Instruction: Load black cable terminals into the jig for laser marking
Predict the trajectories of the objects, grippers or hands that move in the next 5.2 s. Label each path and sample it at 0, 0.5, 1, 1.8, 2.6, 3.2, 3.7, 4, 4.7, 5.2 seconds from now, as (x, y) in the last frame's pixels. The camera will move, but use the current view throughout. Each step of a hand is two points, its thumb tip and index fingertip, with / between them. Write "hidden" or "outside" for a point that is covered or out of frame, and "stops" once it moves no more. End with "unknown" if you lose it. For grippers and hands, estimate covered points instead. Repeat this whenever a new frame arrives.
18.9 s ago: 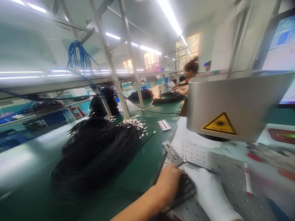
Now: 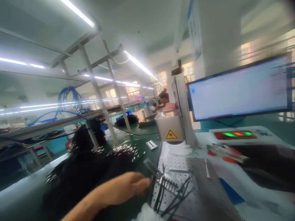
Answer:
metal jig with hinged lid: (169, 185) (169, 185) (169, 181) (174, 189) (174, 188) (174, 188) (173, 189) (173, 190) (174, 190) (173, 187)
bunch of black cables with metal terminals: (170, 201) (166, 187) (170, 195) (167, 193) (171, 194) (170, 191) (169, 193) (170, 196) (163, 187) (164, 186)
left hand: (147, 180)/(144, 188) (170, 195)/(167, 199) (173, 201)/(169, 204) (170, 198)/(168, 200) (173, 202)/(170, 203) (171, 200)/(169, 200) (170, 200)/(171, 202) (170, 200)/(170, 199) (164, 188)/(165, 189) (165, 189)/(165, 189)

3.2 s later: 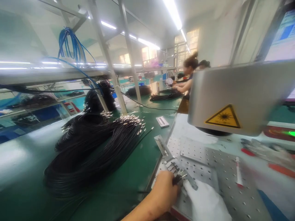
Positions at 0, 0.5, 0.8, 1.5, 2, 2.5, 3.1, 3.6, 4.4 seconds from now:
bunch of black cables with metal terminals: (176, 180) (174, 181) (174, 181) (168, 172) (170, 172) (171, 174) (175, 178) (174, 175) (171, 177)
left hand: (175, 189)/(173, 190) (174, 188)/(175, 191) (174, 186)/(173, 184) (169, 174)/(170, 175) (170, 176)/(170, 176) (171, 174)/(171, 180) (174, 178)/(178, 178) (174, 180)/(176, 177) (171, 180)/(170, 180)
right hand: (191, 188)/(188, 187) (189, 180)/(187, 182) (188, 182)/(189, 184) (187, 178)/(187, 183) (190, 180)/(185, 183) (189, 180)/(185, 184) (188, 180)/(184, 182) (191, 198)/(178, 178) (179, 187)/(181, 177)

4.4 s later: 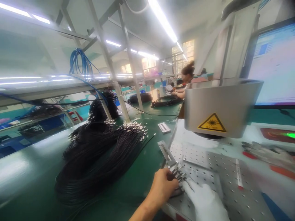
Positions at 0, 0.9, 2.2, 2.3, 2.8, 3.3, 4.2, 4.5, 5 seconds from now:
metal jig with hinged lid: (181, 174) (180, 174) (180, 172) (180, 171) (179, 171) (179, 169) (178, 171) (177, 170) (176, 169)
bunch of black cables with metal terminals: (175, 180) (174, 180) (175, 178) (175, 177) (174, 182) (173, 181) (174, 184) (173, 186) (170, 184)
left hand: (175, 183)/(174, 183) (174, 184)/(176, 187) (172, 182)/(175, 181) (172, 182)/(175, 181) (173, 181)/(175, 180) (173, 173)/(175, 179) (171, 177)/(173, 177) (173, 179)/(174, 177) (167, 167)/(169, 168)
right hand: (184, 190)/(185, 180) (197, 193)/(181, 181) (196, 189)/(181, 180) (194, 188)/(181, 180) (199, 188)/(181, 176) (194, 183)/(181, 177) (195, 187)/(180, 174) (192, 181)/(177, 172) (194, 180)/(175, 173)

